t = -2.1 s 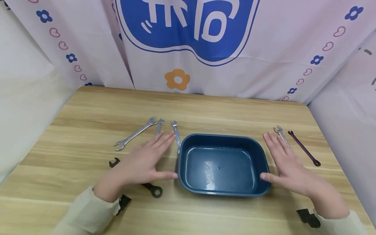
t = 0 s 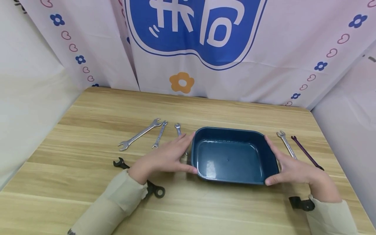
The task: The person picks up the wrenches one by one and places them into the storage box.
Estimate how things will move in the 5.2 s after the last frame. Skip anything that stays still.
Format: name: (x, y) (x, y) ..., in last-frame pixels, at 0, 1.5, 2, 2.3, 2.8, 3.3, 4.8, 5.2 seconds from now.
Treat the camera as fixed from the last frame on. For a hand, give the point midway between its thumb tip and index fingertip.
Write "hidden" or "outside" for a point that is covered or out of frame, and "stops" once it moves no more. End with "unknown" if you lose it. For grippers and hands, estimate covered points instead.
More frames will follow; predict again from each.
dark blue storage box: (234, 156) (234, 145) stops
black combination wrench: (139, 178) (139, 178) (139, 178) (139, 178) (139, 178) (140, 177) (147, 176) (150, 173)
left hand: (192, 150) (187, 143) (168, 151) (150, 163) (144, 178) (141, 182) (145, 178) (147, 176)
right hand: (260, 157) (257, 145) stops

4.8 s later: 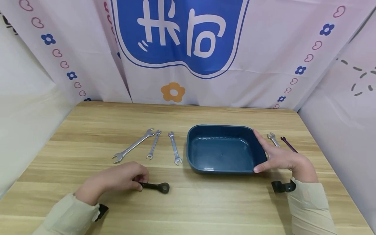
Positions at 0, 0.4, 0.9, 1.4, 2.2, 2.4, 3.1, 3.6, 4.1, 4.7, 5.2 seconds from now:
black combination wrench: (142, 185) (144, 182) (148, 172) (161, 163) (193, 159) (199, 158) (227, 153) (228, 154) (225, 162) (223, 167) (222, 167)
left hand: (139, 188) (141, 185) (146, 174) (159, 166) (188, 162) (195, 161) (221, 156) (225, 157) (223, 164) (221, 168) (220, 167)

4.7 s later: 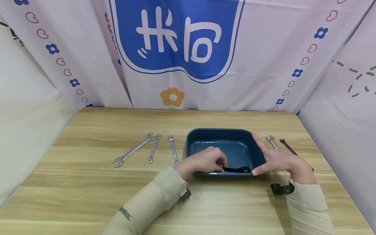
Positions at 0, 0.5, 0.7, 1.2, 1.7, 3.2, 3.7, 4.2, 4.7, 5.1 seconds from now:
left hand: (220, 170) (218, 170) (218, 169) (216, 164) (194, 146) (170, 148) (169, 150) (164, 153) stops

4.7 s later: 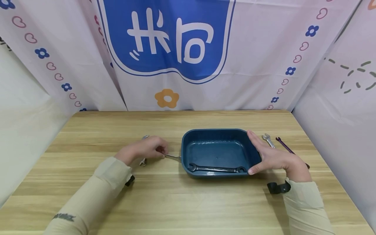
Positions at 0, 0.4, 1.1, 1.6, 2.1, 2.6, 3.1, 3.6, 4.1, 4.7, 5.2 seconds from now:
medium silver wrench: (166, 155) (163, 155) (158, 149) (160, 145) (169, 143) (183, 142) (198, 141) (210, 145) (217, 152) (217, 157) (216, 161)
left hand: (160, 156) (158, 157) (151, 151) (152, 147) (161, 147) (174, 146) (189, 146) (201, 149) (208, 155) (210, 159) (209, 162)

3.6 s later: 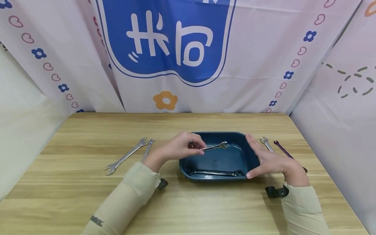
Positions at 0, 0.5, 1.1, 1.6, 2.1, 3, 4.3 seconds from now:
medium silver wrench: (209, 148) (216, 155) (215, 160) (214, 164) (213, 164) stops
left hand: (200, 152) (207, 158) (209, 162) (207, 165) (207, 166) (206, 166) (207, 162)

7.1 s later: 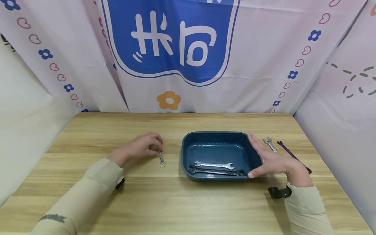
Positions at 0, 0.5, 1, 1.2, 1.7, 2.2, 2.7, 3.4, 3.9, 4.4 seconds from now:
small silver wrench: (160, 153) (165, 151) (166, 150) (166, 150) (166, 151) (166, 151) (165, 152) (159, 149) (158, 147) (161, 145)
left hand: (156, 154) (161, 152) (162, 151) (160, 150) (158, 151) (158, 152) (158, 153) (151, 151) (149, 149) (152, 146)

